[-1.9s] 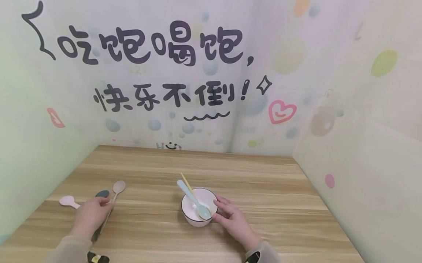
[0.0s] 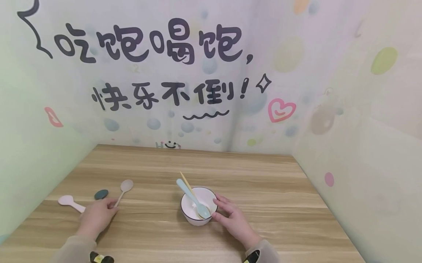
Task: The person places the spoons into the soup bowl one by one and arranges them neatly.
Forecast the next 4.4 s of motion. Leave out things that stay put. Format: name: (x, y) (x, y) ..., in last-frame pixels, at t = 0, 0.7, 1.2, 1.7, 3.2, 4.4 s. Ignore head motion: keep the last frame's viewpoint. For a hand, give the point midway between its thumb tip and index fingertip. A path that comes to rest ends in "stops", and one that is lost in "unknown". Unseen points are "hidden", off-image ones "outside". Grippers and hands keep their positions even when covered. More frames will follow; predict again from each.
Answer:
beige long-handled spoon: (117, 204) (118, 203) (123, 202) (122, 201) (126, 200) (132, 194)
left hand: (118, 204) (119, 203) (121, 204) (121, 205) (123, 204) (128, 198)

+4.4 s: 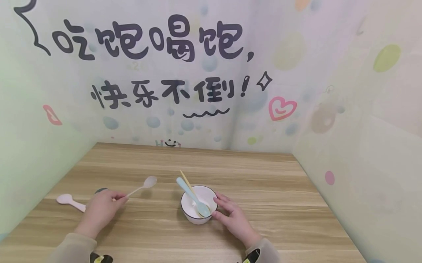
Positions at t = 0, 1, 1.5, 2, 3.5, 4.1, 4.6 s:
beige long-handled spoon: (132, 193) (153, 189) (161, 190) (169, 192) (184, 196) (187, 198) (188, 198)
left hand: (128, 197) (149, 193) (157, 194) (164, 194) (179, 197) (183, 197) (184, 197)

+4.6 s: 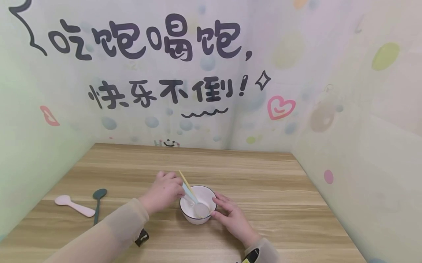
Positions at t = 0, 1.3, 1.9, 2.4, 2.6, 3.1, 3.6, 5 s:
left hand: (183, 197) (183, 194) (183, 192) (180, 188) (177, 188) (168, 184) (156, 183) (109, 195)

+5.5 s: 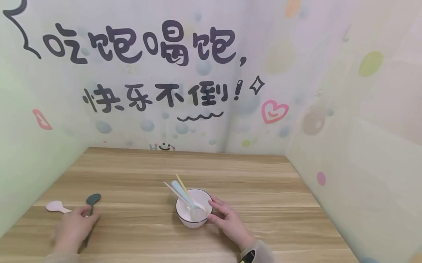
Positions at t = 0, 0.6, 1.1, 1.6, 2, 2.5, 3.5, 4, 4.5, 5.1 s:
dark teal spoon: (90, 217) (90, 217) (92, 216) (103, 212) (103, 211) (103, 211) (117, 205) (128, 202) (136, 202) (142, 202)
left hand: (97, 207) (92, 209) (96, 213) (105, 213) (102, 210) (105, 213) (116, 208) (126, 206) (134, 206) (140, 206)

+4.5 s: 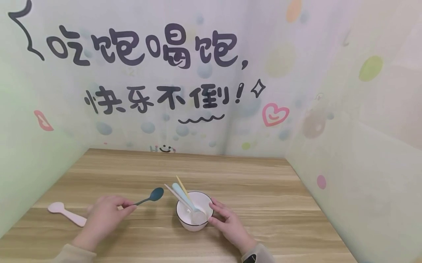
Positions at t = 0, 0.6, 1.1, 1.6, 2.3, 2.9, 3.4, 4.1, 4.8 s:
dark teal spoon: (137, 204) (143, 204) (150, 203) (155, 204) (163, 206) (165, 206) (169, 206) (174, 208) (176, 207)
left hand: (135, 208) (141, 208) (148, 208) (152, 208) (160, 209) (164, 208) (167, 209) (171, 209) (173, 207)

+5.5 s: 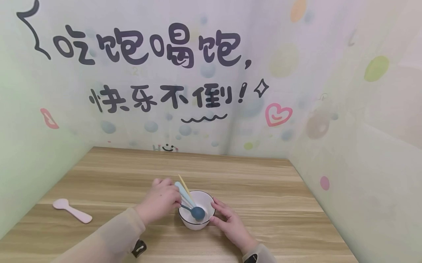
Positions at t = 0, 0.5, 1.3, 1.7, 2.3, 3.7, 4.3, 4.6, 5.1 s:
left hand: (179, 206) (182, 207) (183, 205) (183, 204) (181, 201) (137, 193) (104, 192) (90, 193) (75, 203)

